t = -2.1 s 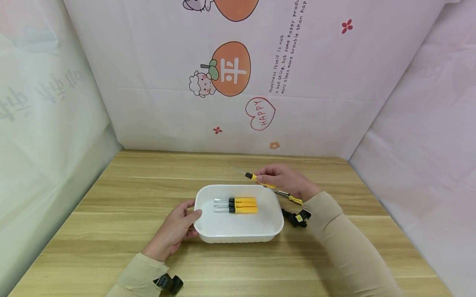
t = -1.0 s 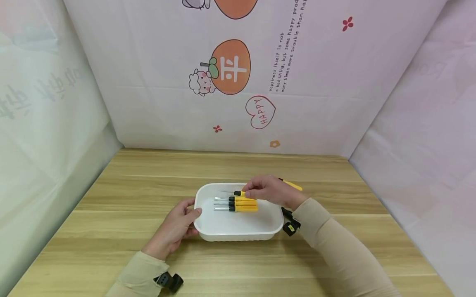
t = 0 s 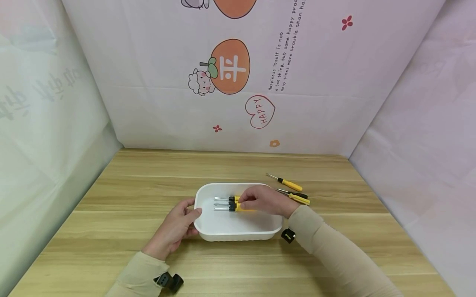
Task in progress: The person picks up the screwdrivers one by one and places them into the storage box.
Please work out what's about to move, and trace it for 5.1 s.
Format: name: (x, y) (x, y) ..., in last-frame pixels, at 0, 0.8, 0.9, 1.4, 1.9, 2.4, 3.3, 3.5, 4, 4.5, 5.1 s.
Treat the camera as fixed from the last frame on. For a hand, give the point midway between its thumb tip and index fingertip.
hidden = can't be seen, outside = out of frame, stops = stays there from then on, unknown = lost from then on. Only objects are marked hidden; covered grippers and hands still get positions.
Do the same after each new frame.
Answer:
right hand: (245, 207) (244, 213) (244, 213) (244, 215) (244, 216) (245, 216) (245, 216) (245, 217) (246, 210) (248, 198) (256, 183)

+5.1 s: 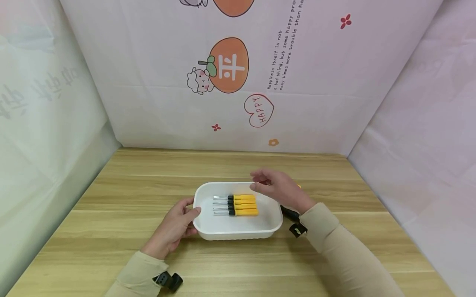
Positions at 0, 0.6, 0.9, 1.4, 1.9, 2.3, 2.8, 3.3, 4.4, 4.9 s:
right hand: (255, 182) (265, 170) (268, 168) (275, 166) (281, 165) (285, 166) (287, 166) (289, 168) (293, 180) (293, 184)

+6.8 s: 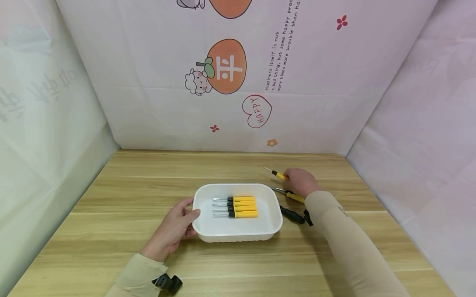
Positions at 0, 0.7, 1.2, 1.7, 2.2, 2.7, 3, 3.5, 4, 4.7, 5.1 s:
small yellow screwdriver with black collar: (281, 177) (276, 173) (271, 170) (266, 168) (261, 169) (254, 172) (250, 176) (244, 182) (240, 190) (239, 204) (238, 213)
right hand: (289, 180) (283, 178) (279, 175) (273, 175) (268, 176) (261, 181) (258, 183) (254, 189) (251, 197) (253, 209) (253, 214)

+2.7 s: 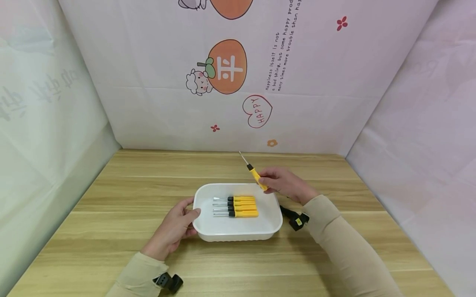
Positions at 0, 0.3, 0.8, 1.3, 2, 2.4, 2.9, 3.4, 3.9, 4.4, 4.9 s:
small yellow screwdriver with black collar: (254, 172) (250, 175) (244, 181) (240, 189) (239, 203) (238, 212) (238, 215) (237, 218) stops
right hand: (261, 180) (258, 183) (254, 188) (251, 196) (253, 208) (253, 213) (253, 218) (252, 220) stops

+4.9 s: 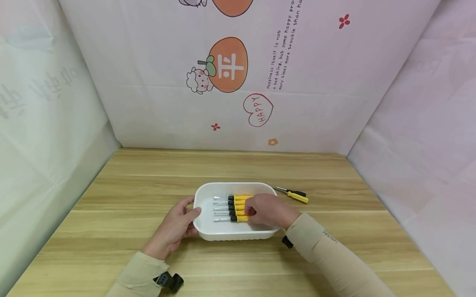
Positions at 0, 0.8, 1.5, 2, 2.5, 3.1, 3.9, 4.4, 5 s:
right hand: (253, 221) (252, 220) (253, 217) (251, 210) (250, 200) (257, 188) (273, 177) (284, 175) (292, 183)

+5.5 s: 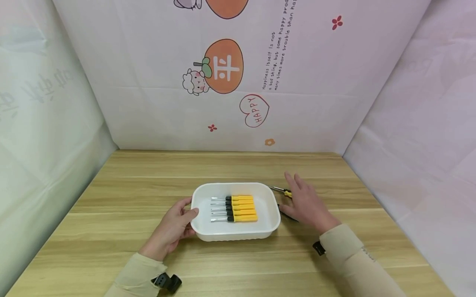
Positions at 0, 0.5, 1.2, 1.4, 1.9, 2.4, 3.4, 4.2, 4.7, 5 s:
black-handled screwdriver: (283, 212) (283, 212) (283, 212) (283, 212) (283, 208) (283, 209) (284, 193) (279, 188) (271, 186) (265, 186)
right hand: (288, 189) (286, 194) (285, 202) (285, 206) (286, 211) (287, 211) (291, 199) (286, 193) (278, 192) (272, 192)

